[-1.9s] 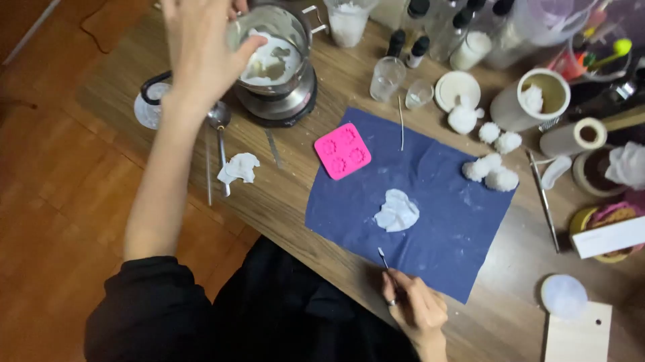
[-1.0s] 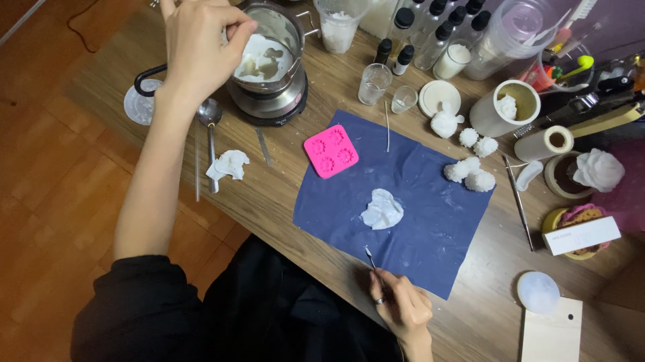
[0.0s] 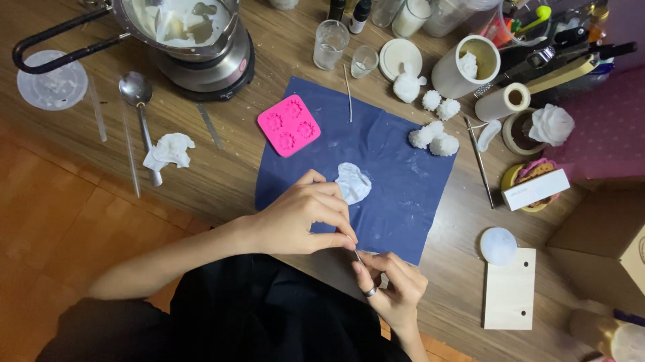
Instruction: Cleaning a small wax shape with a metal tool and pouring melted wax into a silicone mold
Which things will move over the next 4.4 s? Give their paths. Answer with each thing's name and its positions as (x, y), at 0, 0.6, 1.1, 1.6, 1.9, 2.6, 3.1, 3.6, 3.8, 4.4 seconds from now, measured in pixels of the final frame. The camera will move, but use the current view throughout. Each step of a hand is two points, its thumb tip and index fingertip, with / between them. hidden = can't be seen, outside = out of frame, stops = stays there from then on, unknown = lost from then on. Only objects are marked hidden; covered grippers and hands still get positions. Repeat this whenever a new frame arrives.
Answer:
slim double-ended metal sculpting tool: (365, 269) (360, 271) (342, 264) (348, 260) (362, 244) (416, 168) (408, 200) (389, 223) (387, 223) (383, 223)
left hand: (355, 248)/(354, 247) (355, 237)/(347, 238) outside unknown
right hand: (356, 262)/(360, 260) (348, 263)/(352, 259) (336, 262)/(336, 256) (343, 258)/(345, 252) (356, 242)/(357, 229) (400, 166)/(395, 163) (392, 194)/(394, 192) (371, 214)/(366, 214) stops

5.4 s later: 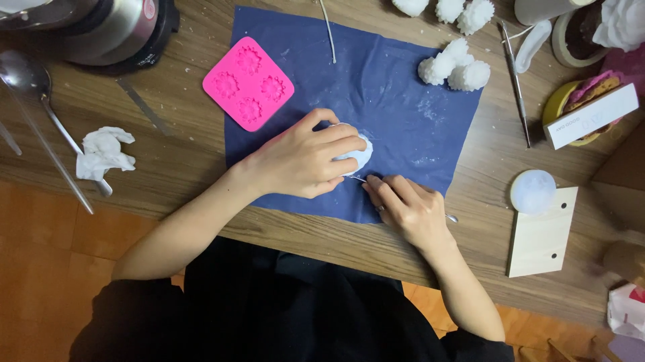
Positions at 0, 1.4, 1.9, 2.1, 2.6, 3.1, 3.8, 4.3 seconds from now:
slim double-ended metal sculpting tool: (399, 196) (402, 196) (403, 195) (402, 194) (402, 191) (421, 192) (425, 186) (433, 165)
left hand: (344, 174)/(348, 165) (338, 165)/(378, 155) (333, 162)/(376, 149) (334, 171)/(375, 148) (342, 170)/(376, 145) (352, 161)/(369, 153) (354, 150)/(352, 158) (354, 151)/(351, 155)
right hand: (381, 189)/(373, 184) (382, 192)/(377, 184) (381, 188)/(376, 181) (377, 187)/(375, 182) (381, 184)/(375, 177) (388, 181)/(394, 180) (397, 170)/(402, 174) (424, 153)/(421, 148)

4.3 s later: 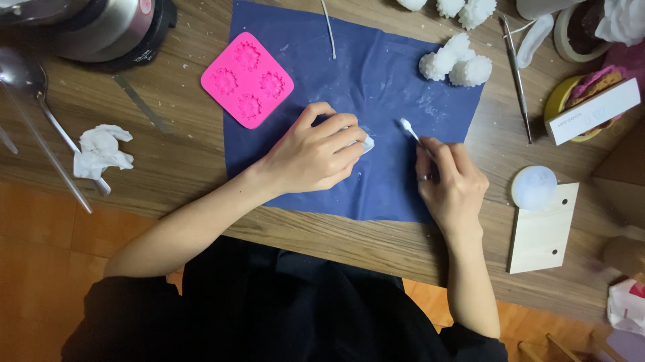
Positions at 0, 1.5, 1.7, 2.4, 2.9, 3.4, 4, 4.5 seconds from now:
small flat white wax shape: (361, 144) (345, 139) (340, 139) (350, 136) (349, 138) (351, 137) (349, 139) (345, 141)
left hand: (355, 148)/(353, 152) (358, 172)/(354, 142) (355, 165)/(329, 154) (344, 144)/(333, 155) (339, 141)/(328, 155) (348, 141)/(325, 145) (346, 143)/(322, 145) (339, 137)/(321, 144)
right hand: (425, 150)/(423, 144) (372, 129)/(366, 139) (370, 123)/(362, 136) (375, 139)/(380, 126) (356, 143)/(358, 128) (349, 149)/(360, 121) (372, 135)/(387, 121) (350, 151)/(370, 150)

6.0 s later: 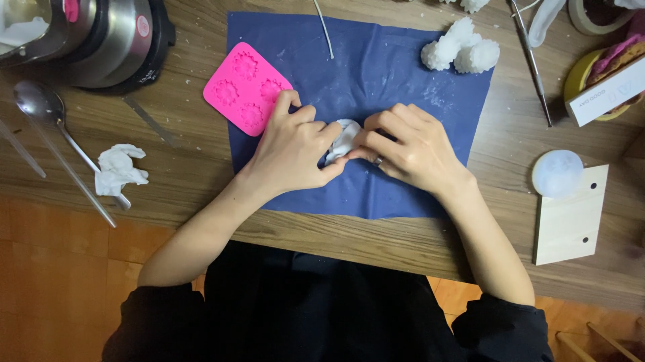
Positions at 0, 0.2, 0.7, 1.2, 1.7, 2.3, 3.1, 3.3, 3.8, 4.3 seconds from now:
left hand: (343, 152)/(323, 147) (341, 150)/(321, 146) (331, 169)/(318, 153) (339, 172)/(324, 145) (337, 163)/(319, 149) (334, 167)/(318, 149) (322, 148)/(311, 153) (330, 149)/(323, 145) (329, 133)/(326, 144) outside
right hand: (349, 144)/(362, 143) (349, 151)/(363, 141) (338, 155)/(352, 142) (340, 142)/(352, 146) (334, 156)/(350, 139) (344, 156)/(358, 140) (333, 156)/(347, 149) (347, 151)/(356, 139) (420, 163)/(438, 148) (424, 152)/(439, 149)

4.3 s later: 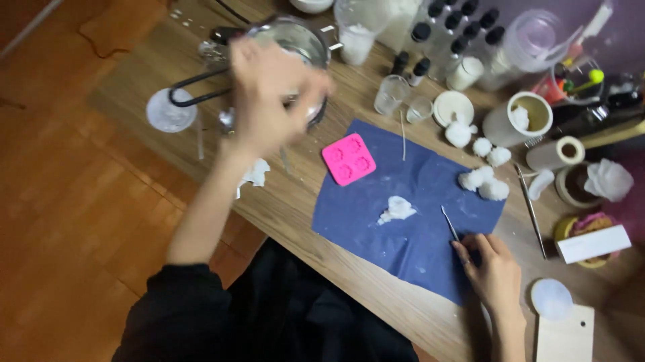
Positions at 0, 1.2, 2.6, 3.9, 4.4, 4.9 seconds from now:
slim double-ended metal sculpting tool: (459, 240) (468, 244) (426, 236) (427, 234) (429, 229) (438, 234)
right hand: (455, 245)/(466, 247) (470, 249)/(472, 251) (423, 247)/(411, 239) (417, 235)/(414, 233) (423, 235)/(421, 231) (429, 238)/(428, 236)

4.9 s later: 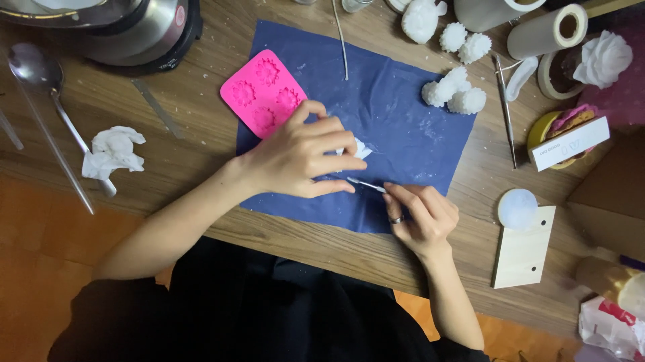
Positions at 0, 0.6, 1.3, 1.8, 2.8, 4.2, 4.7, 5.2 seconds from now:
slim double-ended metal sculpting tool: (399, 195) (403, 195) (434, 164) (433, 168) stops
left hand: (358, 181)/(352, 166) (367, 173)/(359, 178) outside unknown
right hand: (388, 191)/(387, 187) (395, 192)/(392, 189) (433, 166)/(427, 160) (430, 164)/(425, 161) (353, 158)/(355, 154) (360, 154)/(365, 140) stops

